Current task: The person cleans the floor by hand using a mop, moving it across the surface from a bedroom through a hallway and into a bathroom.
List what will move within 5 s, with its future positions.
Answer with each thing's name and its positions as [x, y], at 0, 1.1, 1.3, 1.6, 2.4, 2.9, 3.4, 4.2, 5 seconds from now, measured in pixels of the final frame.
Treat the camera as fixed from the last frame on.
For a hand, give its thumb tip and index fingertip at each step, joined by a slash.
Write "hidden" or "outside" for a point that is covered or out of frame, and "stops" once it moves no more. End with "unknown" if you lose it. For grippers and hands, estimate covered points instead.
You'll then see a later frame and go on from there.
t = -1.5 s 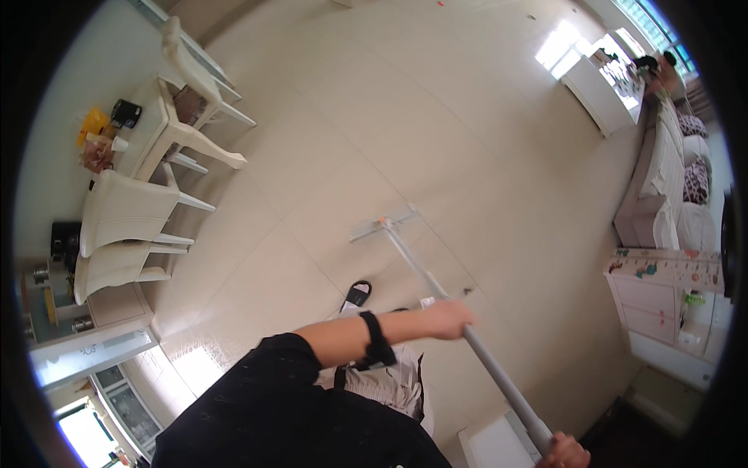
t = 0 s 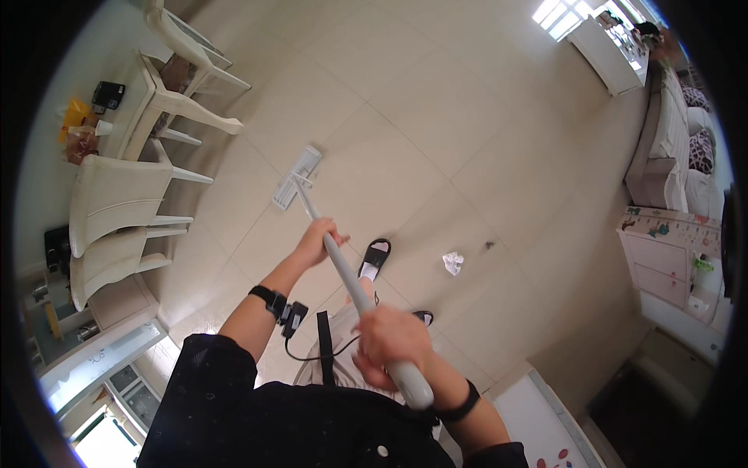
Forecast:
grey flat mop with long handle: [331, 247] [434, 327] [387, 314] [440, 301] [488, 388] [490, 314] [474, 398] [509, 368] [489, 424]
left hand: [324, 229]/[318, 232] [442, 353]/[429, 345] [403, 336]/[388, 332] [438, 324]/[427, 322] [444, 412]/[446, 408] [446, 313]/[445, 301] [442, 415]/[439, 402] [487, 338]/[495, 328] [447, 424]/[448, 415]
right hand: [335, 327]/[355, 338] outside outside outside outside [449, 456]/[454, 465] outside [477, 448]/[480, 457] outside

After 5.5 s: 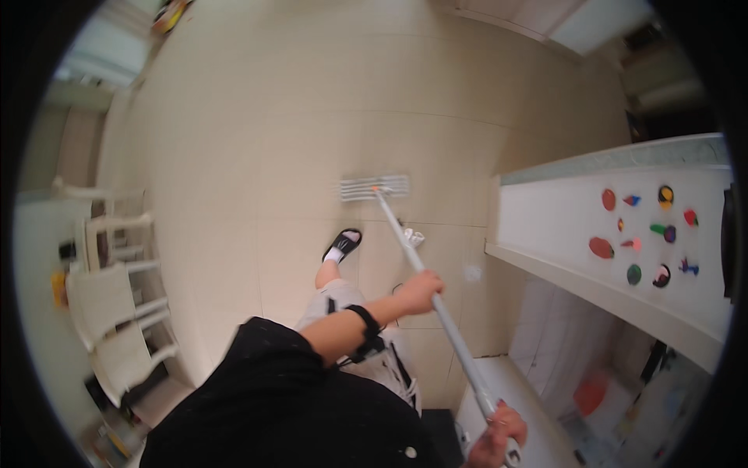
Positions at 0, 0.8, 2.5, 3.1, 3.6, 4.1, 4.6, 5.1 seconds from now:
grey flat mop with long handle: [416, 262] [325, 275] [472, 285] [365, 338] [491, 333] [454, 395] [481, 321] [542, 284]
crumpled white tissue: [414, 238] [414, 238] [414, 238] [414, 238] [414, 238] [414, 238] [414, 238] [448, 259]
left hand: [433, 307]/[429, 301] [338, 265]/[330, 256] [509, 278]/[506, 270] [443, 299]/[437, 295] [539, 288]/[534, 286] [480, 351]/[476, 357] [496, 288]/[495, 292] [569, 296]/[569, 288]
right hand: [510, 411]/[505, 422] [378, 369]/[388, 372] [612, 299]/[612, 302] [502, 382]/[512, 380] [615, 396]/[625, 382] [570, 429]/[575, 427] [599, 399]/[611, 395] [660, 321]/[659, 333]

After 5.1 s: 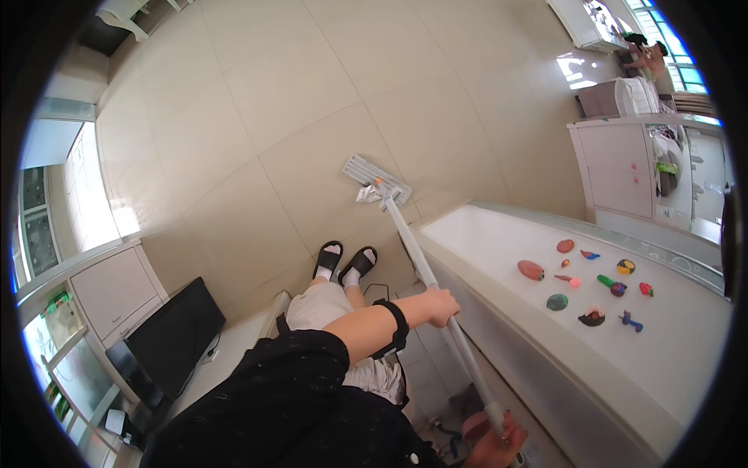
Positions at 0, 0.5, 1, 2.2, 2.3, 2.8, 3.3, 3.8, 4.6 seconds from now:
grey flat mop with long handle: [425, 274] [420, 281] [417, 314] [389, 383] [389, 391] [323, 388] [354, 388] [386, 407] [431, 388]
crumpled white tissue: [368, 194] [341, 228] [341, 228] [338, 323] [342, 341] [338, 331] [338, 331] [359, 333] [437, 335]
left hand: [427, 323]/[433, 317] [417, 329]/[425, 327] [431, 352]/[435, 341] [413, 376]/[414, 372] [414, 386]/[416, 382] [318, 358]/[310, 359] [378, 372]/[371, 370] [390, 394]/[389, 390] [411, 357]/[403, 354]
right hand: [515, 408]/[506, 419] outside [525, 435]/[518, 431] outside outside [367, 466]/[378, 467] outside outside [441, 462]/[446, 460]

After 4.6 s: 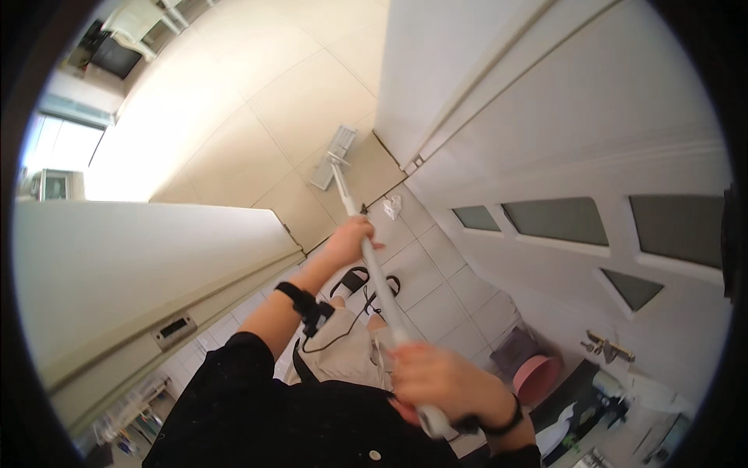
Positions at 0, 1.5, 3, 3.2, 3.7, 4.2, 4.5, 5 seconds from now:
grey flat mop with long handle: [368, 253] [490, 408] [484, 432] [469, 443] [446, 464] [405, 430] [365, 418] [379, 433]
crumpled white tissue: [393, 207] [494, 335] [432, 291] stops
small dark clump of debris: [363, 209] [478, 342] [416, 285] stops
left hand: [364, 245]/[350, 240] [460, 382]/[457, 379] [456, 402]/[453, 403] [438, 416]/[434, 415] [421, 437]/[425, 434] [399, 423]/[393, 418] [365, 395]/[359, 390] [374, 400]/[369, 396]
right hand: [389, 406]/[395, 397] outside outside outside outside outside outside outside

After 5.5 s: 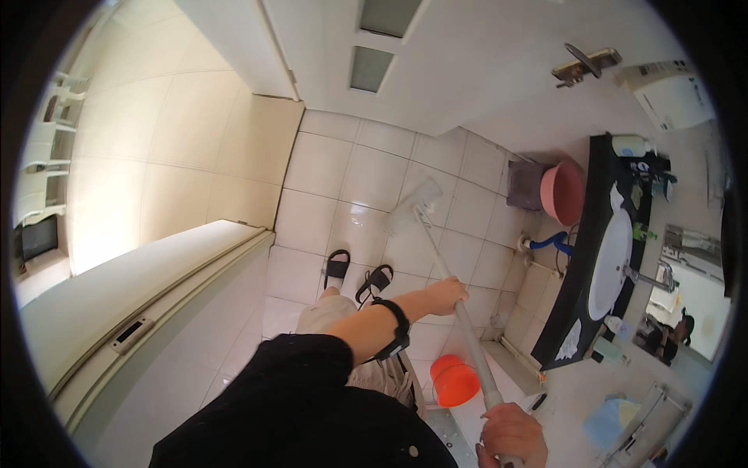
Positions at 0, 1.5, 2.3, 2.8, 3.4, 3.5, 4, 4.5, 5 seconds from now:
grey flat mop with long handle: [445, 273] [606, 320] [619, 271] [633, 280] [635, 269] [633, 258] [645, 275] [639, 254] [646, 272]
left hand: [440, 312]/[442, 309] [578, 307]/[578, 306] [595, 265]/[593, 261] [607, 264]/[607, 262] [610, 254]/[608, 250] [609, 243]/[606, 239] [615, 270]/[615, 265] [612, 243]/[613, 240] [619, 260]/[619, 256]
right hand: [477, 427]/[490, 431] [621, 366]/[621, 371] [635, 316]/[637, 319] [655, 313]/[655, 318] [658, 302]/[660, 306] [654, 294]/[657, 297] [673, 305]/[672, 311] [662, 289]/[664, 291] [671, 303]/[672, 308]

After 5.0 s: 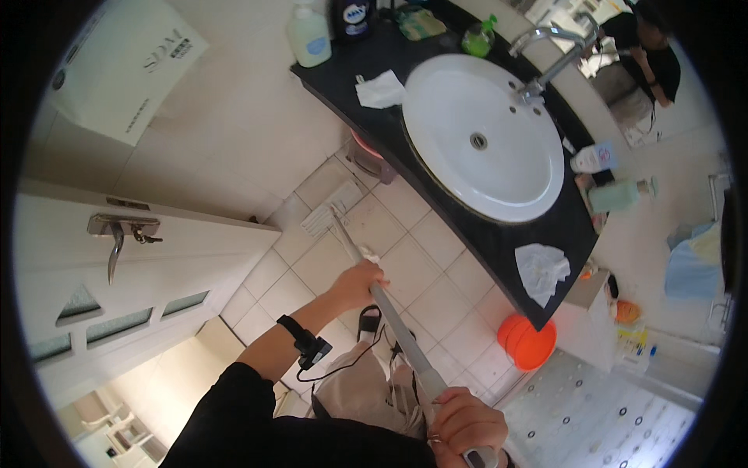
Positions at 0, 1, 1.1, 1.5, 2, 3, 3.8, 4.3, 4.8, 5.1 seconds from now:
grey flat mop with long handle: [380, 297] [471, 338] [472, 344] [494, 330] [556, 366] [563, 412] outside outside [526, 458] outside
left hand: [363, 284]/[355, 283] [456, 334]/[452, 332] [460, 337]/[454, 334] [478, 325]/[473, 320] [536, 386]/[528, 382] [540, 398]/[533, 396] outside outside [519, 436]/[516, 434] outside/[523, 466]
right hand: [406, 432]/[427, 443] [502, 441]/[515, 452] [498, 448]/[511, 457] [512, 431]/[521, 435] [608, 452]/[607, 455] [588, 463]/[593, 463] outside outside outside outside

